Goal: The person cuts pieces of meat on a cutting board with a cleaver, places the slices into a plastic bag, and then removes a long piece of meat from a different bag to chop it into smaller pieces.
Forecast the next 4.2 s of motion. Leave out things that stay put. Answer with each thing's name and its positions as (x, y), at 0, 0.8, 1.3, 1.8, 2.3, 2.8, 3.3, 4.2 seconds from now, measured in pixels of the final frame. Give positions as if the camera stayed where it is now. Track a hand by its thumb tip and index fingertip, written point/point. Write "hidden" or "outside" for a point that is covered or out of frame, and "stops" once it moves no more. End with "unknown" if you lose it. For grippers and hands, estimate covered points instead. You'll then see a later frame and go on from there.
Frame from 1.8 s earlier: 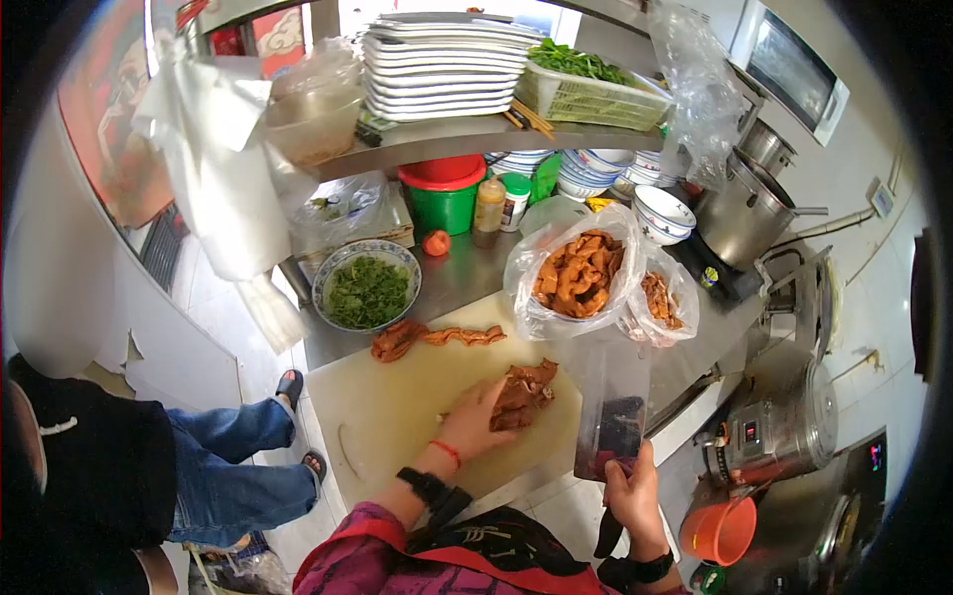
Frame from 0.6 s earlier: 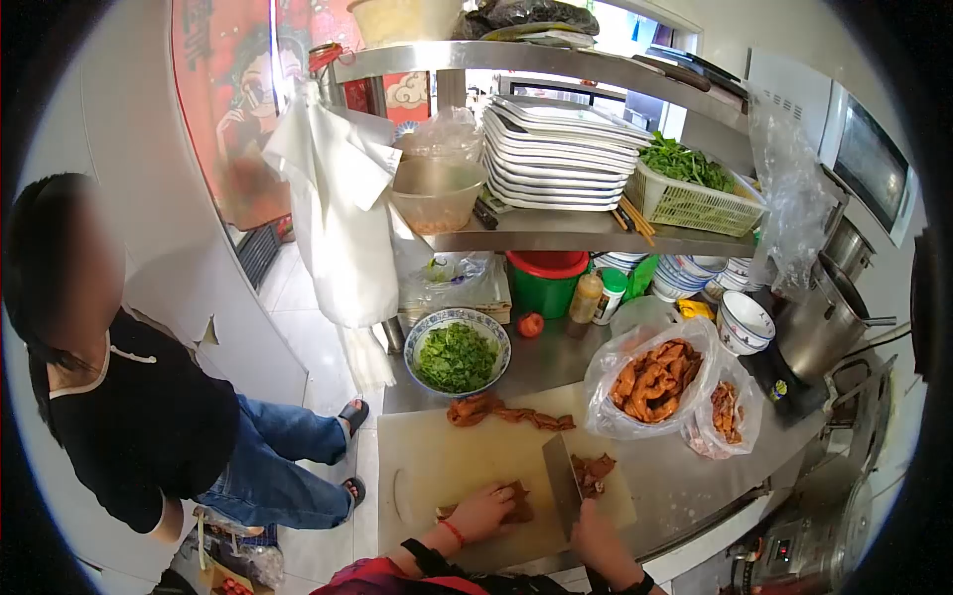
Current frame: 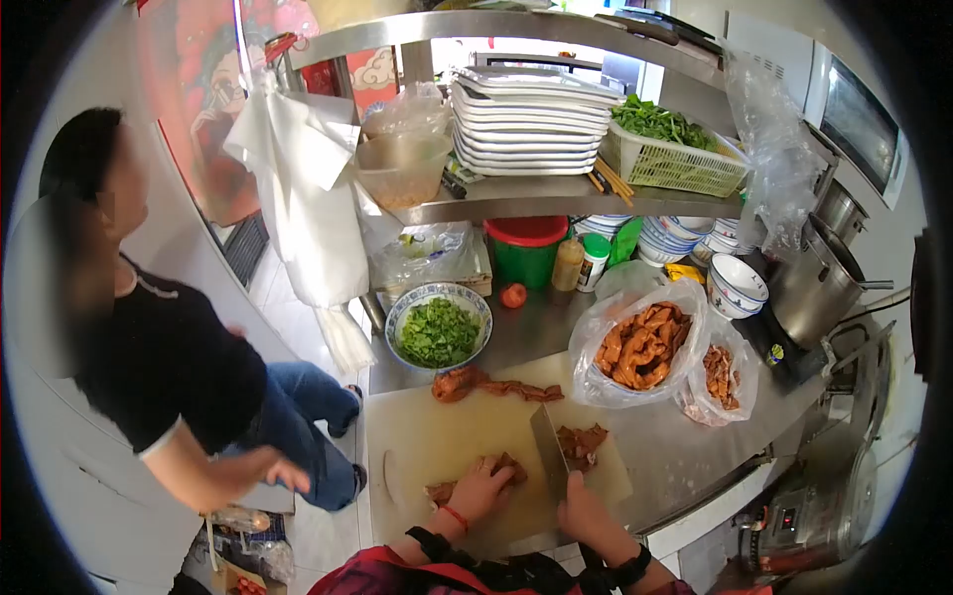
steel cleaver: (549, 452) (516, 450) (516, 467) (503, 463) (493, 443) (481, 430) (467, 432) (459, 481)
bunch of brown meat pieces: (488, 476) (486, 475) (464, 485) (462, 481) (464, 482) (465, 485) (461, 486) (460, 491)
left hand: (508, 491)/(510, 474) (502, 488)/(504, 477) (502, 489)/(503, 473) (490, 496)/(490, 479) (479, 497)/(478, 481) (480, 498)/(478, 482) (473, 500)/(475, 488) (454, 512)/(451, 494)
right hand: (562, 504)/(571, 485) (551, 495)/(552, 482) (548, 512)/(547, 498) (536, 508)/(541, 493) (515, 489)/(523, 473) (501, 479)/(504, 464) (488, 484)/(493, 470) (485, 527)/(491, 508)

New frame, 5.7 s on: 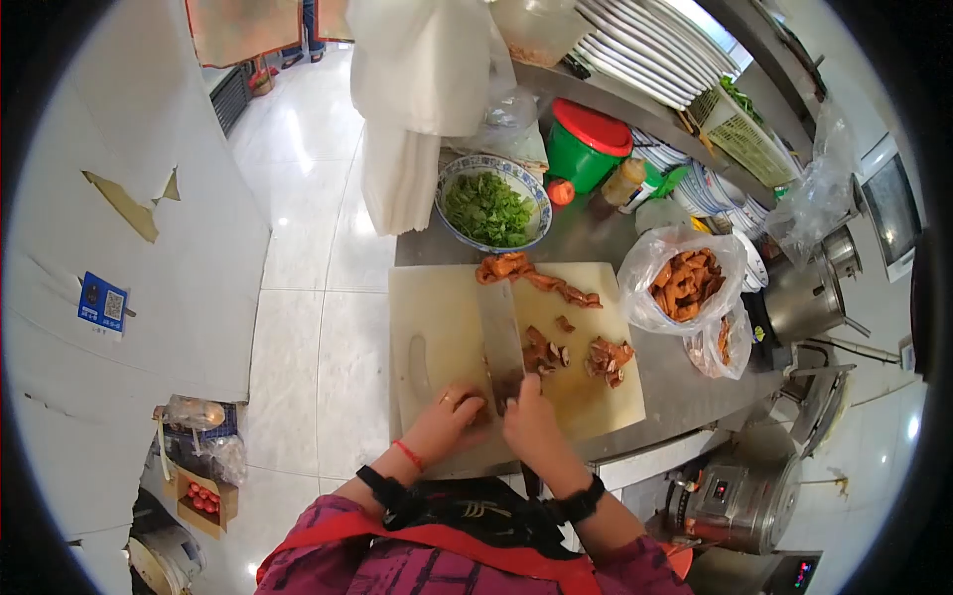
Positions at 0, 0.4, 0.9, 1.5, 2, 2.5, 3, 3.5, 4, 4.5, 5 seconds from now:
steel cleaver: (500, 342) (478, 383) (636, 412) (587, 416) (712, 402) (764, 353) (661, 397) (637, 385) (760, 372) (728, 380) (629, 362)
bunch of brown meat pieces: (503, 384) (510, 371) (533, 363) (585, 356) (722, 361) (740, 325) hidden hidden hidden hidden hidden
pile of chopped meat slices: (609, 358) (609, 358) (609, 358) (590, 346) (718, 355) (730, 320) hidden hidden hidden hidden hidden
twisted strip of braised meat: (532, 275) (532, 275) (532, 275) (532, 275) (532, 275) (532, 275) (532, 275) (532, 275) (532, 275) (532, 275) (534, 306)
left hand: (480, 430)/(482, 406) (471, 427)/(472, 414) (523, 404)/(521, 340) (600, 397)/(601, 355) (733, 381)/(742, 352) (741, 323)/(739, 311) (561, 341)/(552, 319) (646, 359)/(644, 339) (766, 337)/(767, 331) (576, 298)/(566, 285) (534, 352)/(519, 353)
right hand: (512, 402)/(524, 383) (502, 444)/(509, 424) (622, 442)/(633, 430) (579, 435)/(585, 415) (708, 419)/(714, 407) (763, 387)/(769, 376) (678, 432)/(673, 416) (639, 405)/(639, 389) (749, 403)/(756, 393) (726, 418)/(728, 402) (641, 407)/(643, 388)

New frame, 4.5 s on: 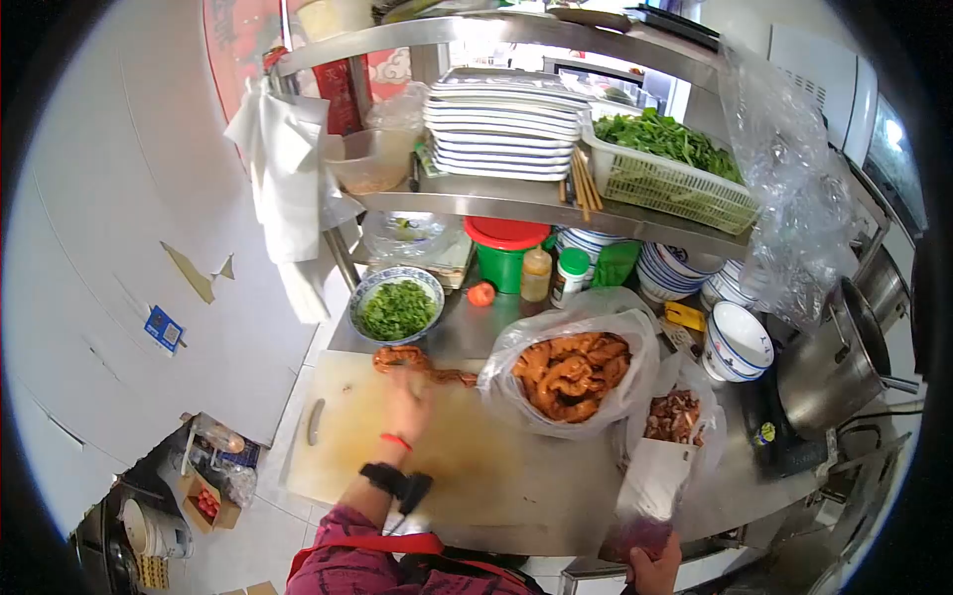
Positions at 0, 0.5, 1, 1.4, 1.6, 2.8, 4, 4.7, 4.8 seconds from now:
steel cleaver: (649, 498) (466, 452) (383, 419) (386, 424) (399, 412) (474, 442) (436, 413) (423, 418) (423, 407)
twisted strip of braised meat: (421, 367) (400, 389) (375, 433) (386, 438) (389, 448) (402, 449) stops
left hand: (425, 385)/(412, 371) (381, 423)/(379, 424) (366, 446)/(365, 435) (382, 450)/(382, 442) (393, 465)/(392, 454) (427, 465)/(431, 438) (432, 463)/(438, 445) (422, 464)/(422, 452) (424, 467)/(425, 454)
right hand: (635, 547)/(647, 527) (467, 499)/(480, 482) (399, 463)/(405, 451) (405, 467)/(407, 456) (414, 457)/(418, 446) (480, 485)/(496, 467) (447, 466)/(452, 453) (432, 467)/(439, 454) (432, 459)/(440, 446)

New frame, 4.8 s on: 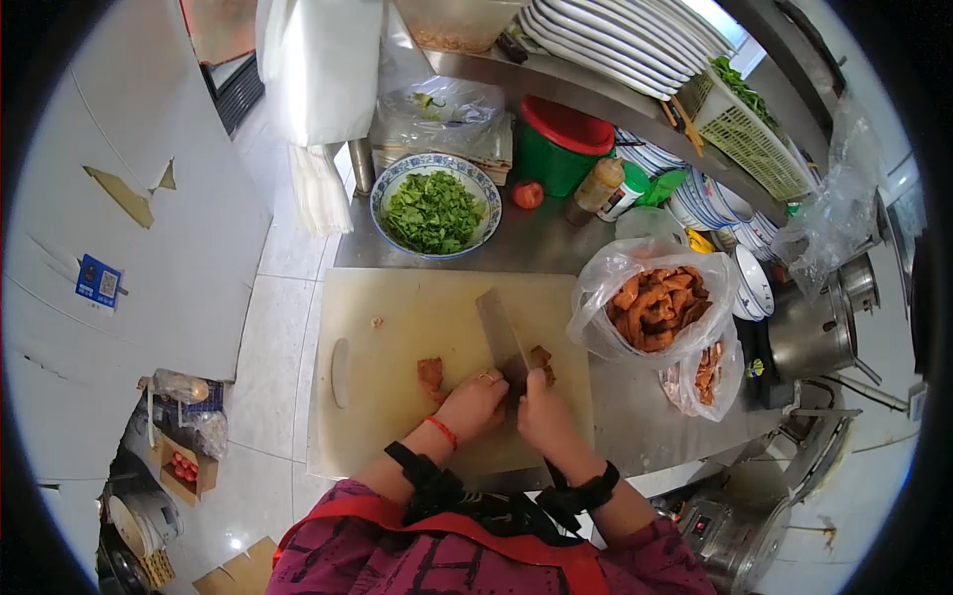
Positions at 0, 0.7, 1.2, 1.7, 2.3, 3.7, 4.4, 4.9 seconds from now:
steel cleaver: (502, 342) (508, 349) (482, 349) (491, 362) (509, 356) (478, 389) (492, 380) (476, 388)
left hand: (503, 413)/(500, 397) (489, 419)/(490, 396) (475, 422)/(479, 406) (476, 419)/(481, 406) (474, 415)/(476, 404) (449, 414)/(456, 401) stops
right hand: (522, 406)/(531, 389) (522, 404)/(529, 387) (506, 415)/(510, 396) (522, 422)/(526, 403) (527, 411)/(533, 395) (504, 446)/(513, 428) (513, 437)/(525, 419) (499, 445)/(507, 429)

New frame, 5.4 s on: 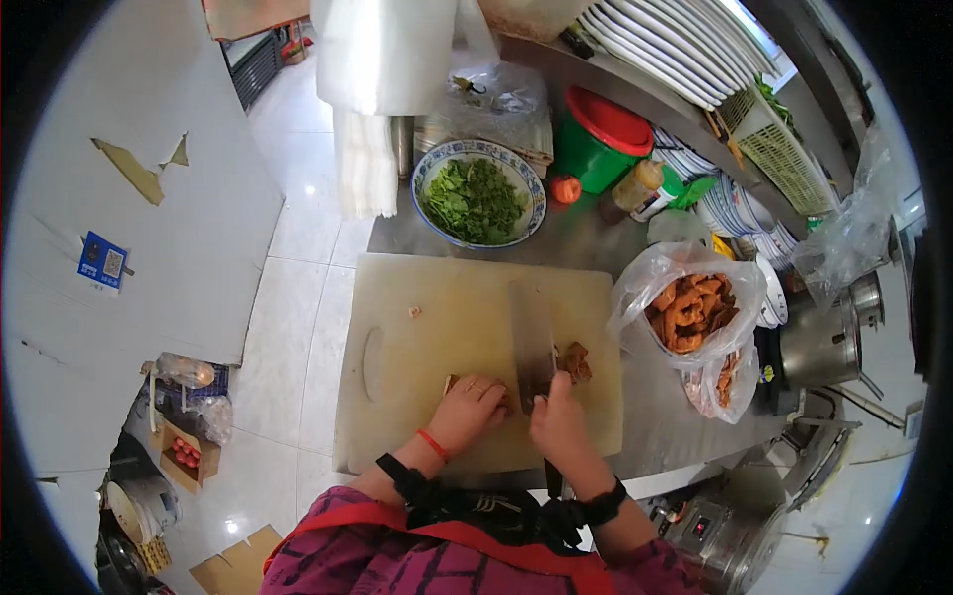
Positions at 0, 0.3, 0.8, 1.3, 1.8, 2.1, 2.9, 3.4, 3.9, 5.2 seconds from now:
steel cleaver: (532, 342) (510, 388) (516, 341) (491, 396) (486, 390) (473, 391) (472, 366) (454, 387) (613, 416) (754, 413)
twisted strip of braised meat: (485, 396) (488, 405) (491, 405) (480, 414) (471, 417) (469, 419) (469, 424) (508, 388) (553, 377) (762, 363)
left hand: (501, 410)/(501, 393) (489, 418)/(489, 402) (490, 414)/(490, 398) (477, 420)/(477, 408) (476, 436)/(472, 415) (473, 433)/(472, 419) (468, 441)/(466, 425) (465, 443)/(462, 424) (529, 424)/(525, 360) (763, 377)/(764, 352)
right hand: (541, 398)/(553, 381) (537, 449)/(543, 435) (528, 398)/(539, 382) (528, 454)/(529, 439) (529, 451)/(534, 432) (510, 449)/(510, 433) (498, 425)/(502, 409) (497, 449)/(501, 432) (606, 454)/(615, 435) (748, 433)/(756, 425)

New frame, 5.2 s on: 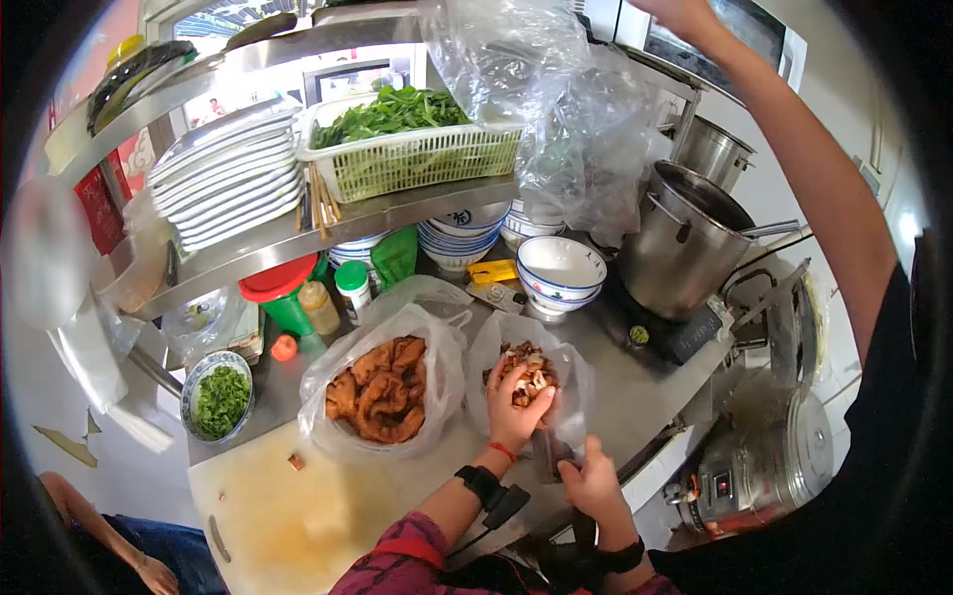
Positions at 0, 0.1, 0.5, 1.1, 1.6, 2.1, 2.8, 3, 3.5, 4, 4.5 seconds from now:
steel cleaver: (560, 436) (584, 396) (553, 403) (501, 470) (629, 473) (586, 442) (510, 448) (480, 458) (445, 464) (415, 467) (331, 482)
long looped strip of braised meat: hidden hidden hidden hidden hidden (368, 366) (186, 448) (263, 496) (292, 488) (294, 492) (276, 523)
left hand: (546, 389)/(525, 364) (543, 381)/(522, 359) (412, 490)/(411, 477) (314, 484)/(316, 471) (512, 411)/(513, 388) (357, 342)/(351, 328) (58, 459)/(67, 445) (140, 537)/(151, 536) (322, 451)/(311, 439) (323, 490)/(322, 484) (295, 544)/(282, 541)
right hand: (564, 464)/(578, 445) (583, 451)/(594, 434) (556, 460)/(568, 435) (506, 528)/(516, 504) (619, 523)/(632, 503) (587, 492)/(594, 470) (527, 501)/(529, 474) (503, 507)/(502, 476) (472, 512)/(472, 482) (444, 515)/(443, 486) (370, 520)/(369, 500)

